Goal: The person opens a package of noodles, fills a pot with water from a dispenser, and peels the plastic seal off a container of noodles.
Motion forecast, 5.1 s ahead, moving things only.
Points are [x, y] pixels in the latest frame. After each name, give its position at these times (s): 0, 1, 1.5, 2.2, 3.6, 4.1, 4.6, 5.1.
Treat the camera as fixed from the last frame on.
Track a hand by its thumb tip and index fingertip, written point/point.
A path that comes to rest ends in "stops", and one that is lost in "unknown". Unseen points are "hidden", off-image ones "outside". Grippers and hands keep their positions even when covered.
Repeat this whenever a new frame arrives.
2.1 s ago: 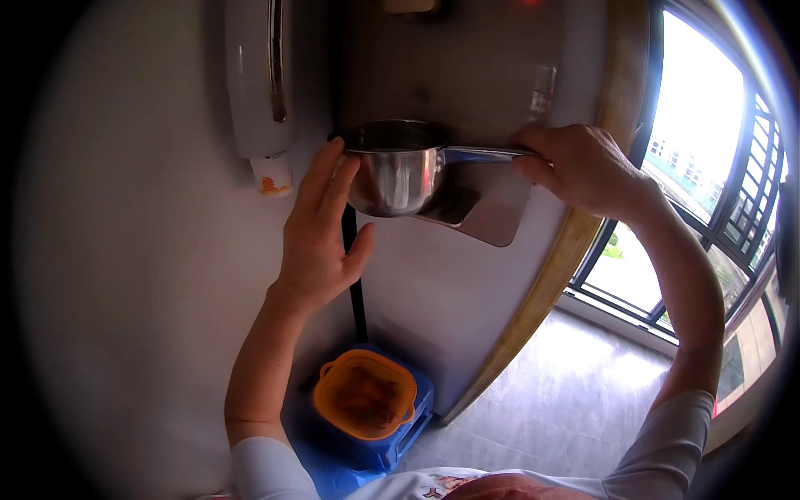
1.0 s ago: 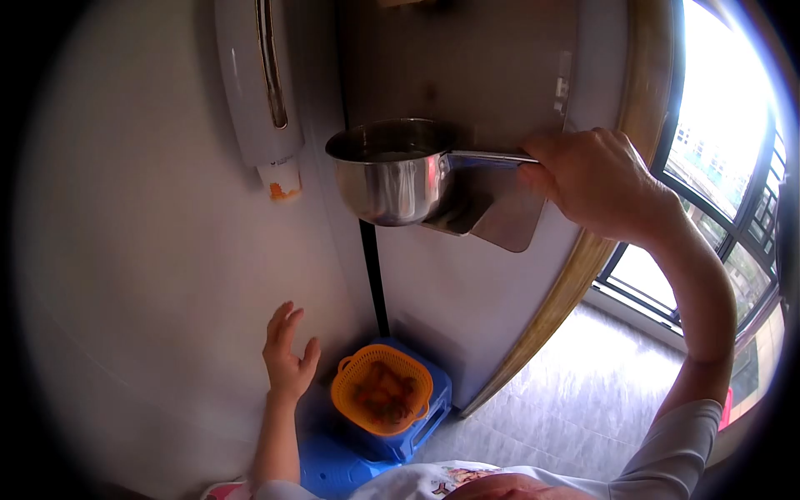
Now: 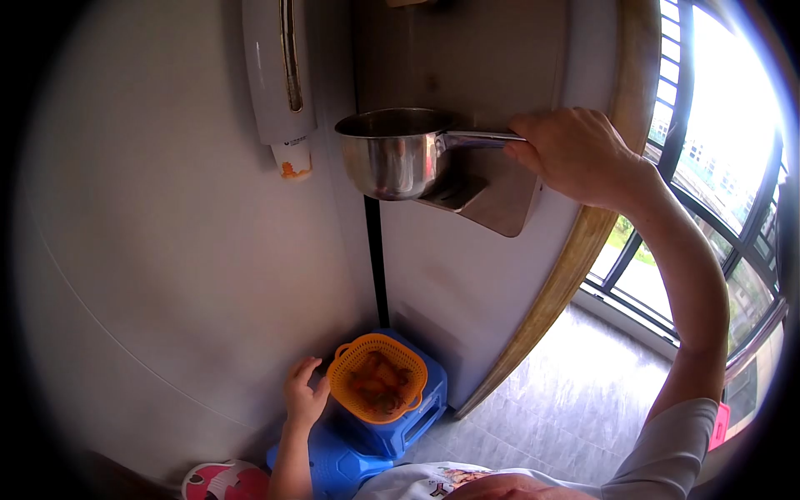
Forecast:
stainless steel saucepan: [392, 154] [396, 148] [393, 152] [392, 154] [426, 171] [451, 185] [429, 177] [428, 175]
left hand: [324, 379]/[319, 362] [325, 363]/[320, 346] [326, 372]/[321, 355] [325, 376]/[320, 359] [328, 377]/[326, 360] [336, 386]/[335, 369] [346, 395]/[343, 379] [347, 394]/[344, 378]
right hand: [512, 145]/[524, 141] [515, 151]/[530, 145] [512, 147]/[527, 143] [510, 147]/[529, 147] [532, 164]/[533, 159] [527, 158]/[513, 146] [498, 141]/[482, 125] [498, 140]/[482, 124]

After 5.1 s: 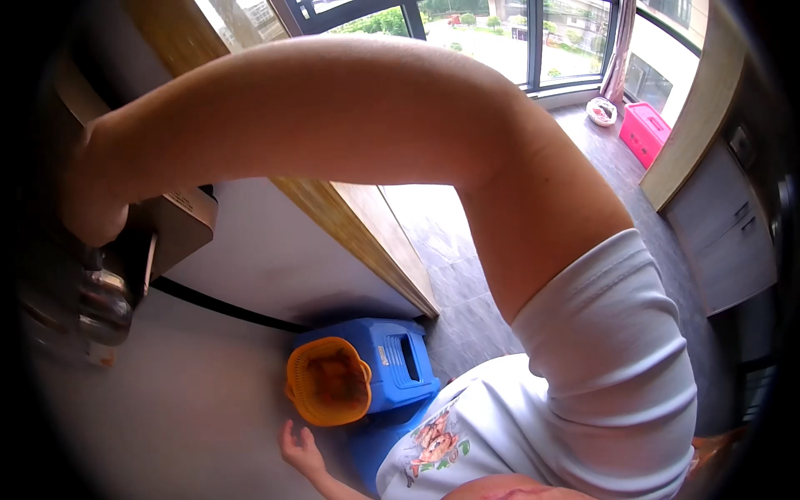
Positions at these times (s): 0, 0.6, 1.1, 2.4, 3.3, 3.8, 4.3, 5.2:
stainless steel saucepan: [104, 304] [104, 303] [102, 304] [88, 311] stops
left hand: [304, 431]/[290, 423] [306, 434]/[292, 426] [308, 431]/[294, 423] [268, 427]/[251, 421] [81, 398]/[54, 378] unknown
right hand: [100, 221]/[96, 215] [107, 222]/[102, 208] [108, 221]/[105, 211] [101, 221]/[115, 190] [97, 221]/[116, 188] [98, 227]/[119, 192] stops

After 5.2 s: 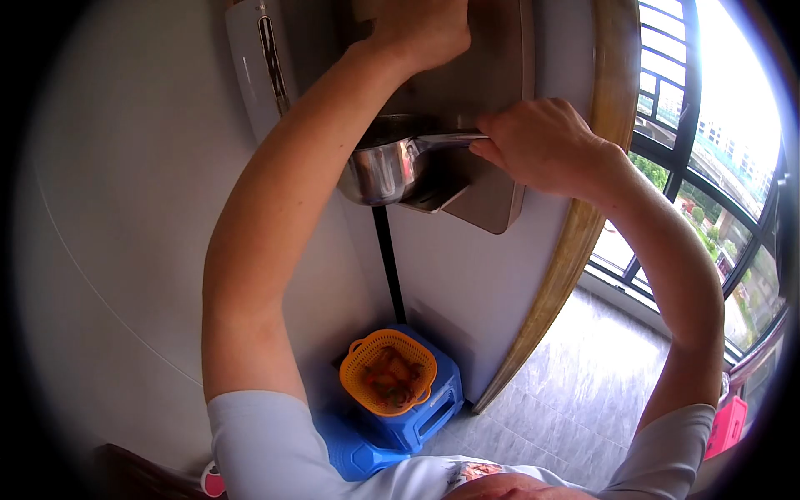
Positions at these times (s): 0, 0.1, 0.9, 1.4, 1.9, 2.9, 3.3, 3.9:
left hand: [449, 15]/outside [454, 15]/outside outside [288, 207]/[281, 165] [282, 298]/[278, 268] [303, 365]/[299, 346] [307, 370]/[304, 353] [311, 369]/[309, 353]
right hand: [478, 147]/[504, 146] [478, 148]/[504, 146] [482, 153]/[503, 150] [481, 137]/[497, 133] stops

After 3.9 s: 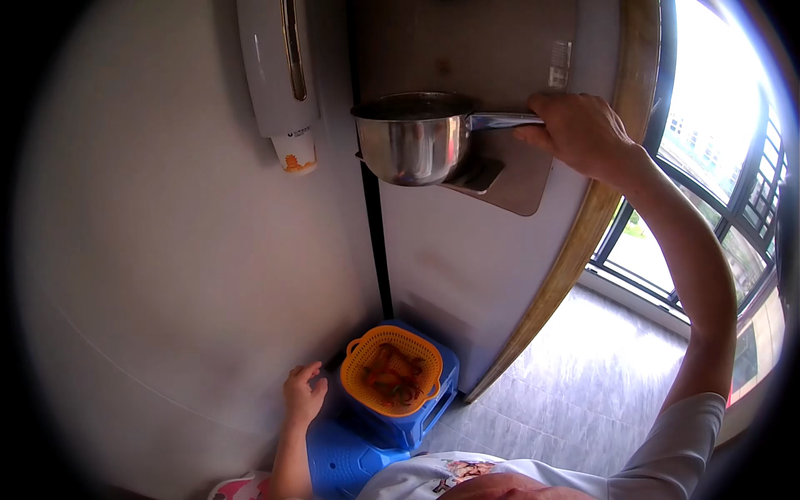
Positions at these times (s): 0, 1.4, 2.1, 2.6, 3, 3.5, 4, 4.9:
stainless steel saucepan: [412, 139] [432, 143] [640, 253] [714, 426] hidden hidden hidden hidden
left hand: [323, 381]/[319, 364] [333, 385]/[330, 370] [410, 405]/[412, 392] [524, 464]/[529, 454] [567, 461]/[567, 454] [656, 476]/[656, 475] outside unknown
right hand: [521, 132]/[545, 124] [548, 137]/[568, 126] [720, 293]/[729, 291] unknown

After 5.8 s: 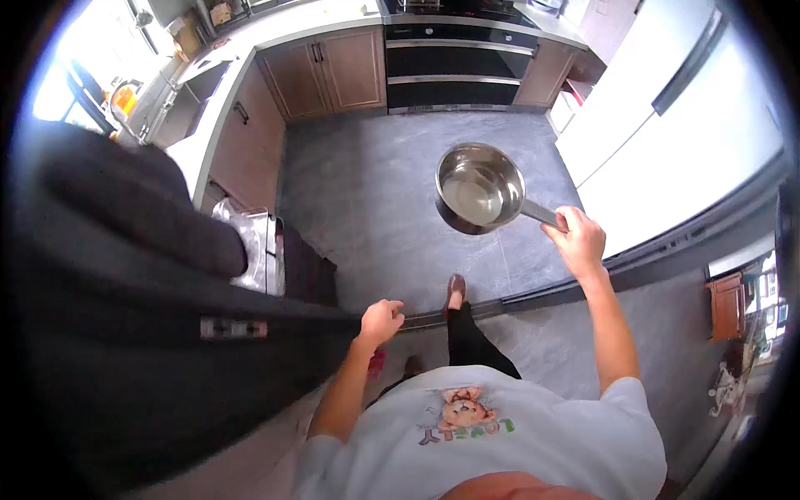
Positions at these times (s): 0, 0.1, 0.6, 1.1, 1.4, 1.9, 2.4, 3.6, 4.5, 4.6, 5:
stainless steel saucepan: [479, 189] [466, 153] [396, 59] [339, 22] [322, 17] [306, 12] stops
left hand: [399, 315]/[399, 305] [390, 289]/[390, 279] [350, 250]/[347, 249] [305, 134]/[304, 134] [298, 121]/[296, 124] [281, 108]/[279, 112] [267, 85]/[267, 88] [305, 66]/[307, 68] [316, 65]/[317, 67] [314, 61]/[316, 63] [326, 28]/[330, 27]
right hand: [544, 226]/[560, 216] [528, 189]/[543, 179] [445, 63]/[452, 54] [371, 19]/[378, 13] [350, 12]/[355, 7] [327, 8]/[332, 5] [318, 10]/[324, 7] [364, 37]/[366, 36] [389, 103]/[391, 108] [394, 103]/[397, 107] [399, 95]/[402, 98]

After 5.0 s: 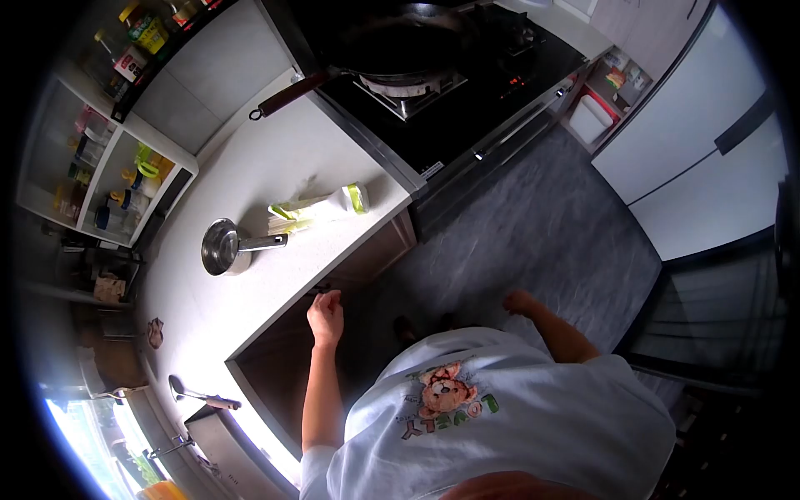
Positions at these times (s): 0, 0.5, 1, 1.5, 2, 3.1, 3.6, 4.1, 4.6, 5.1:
left hand: [334, 301]/[338, 292] [333, 256]/[336, 251] [333, 248]/[332, 247] stops

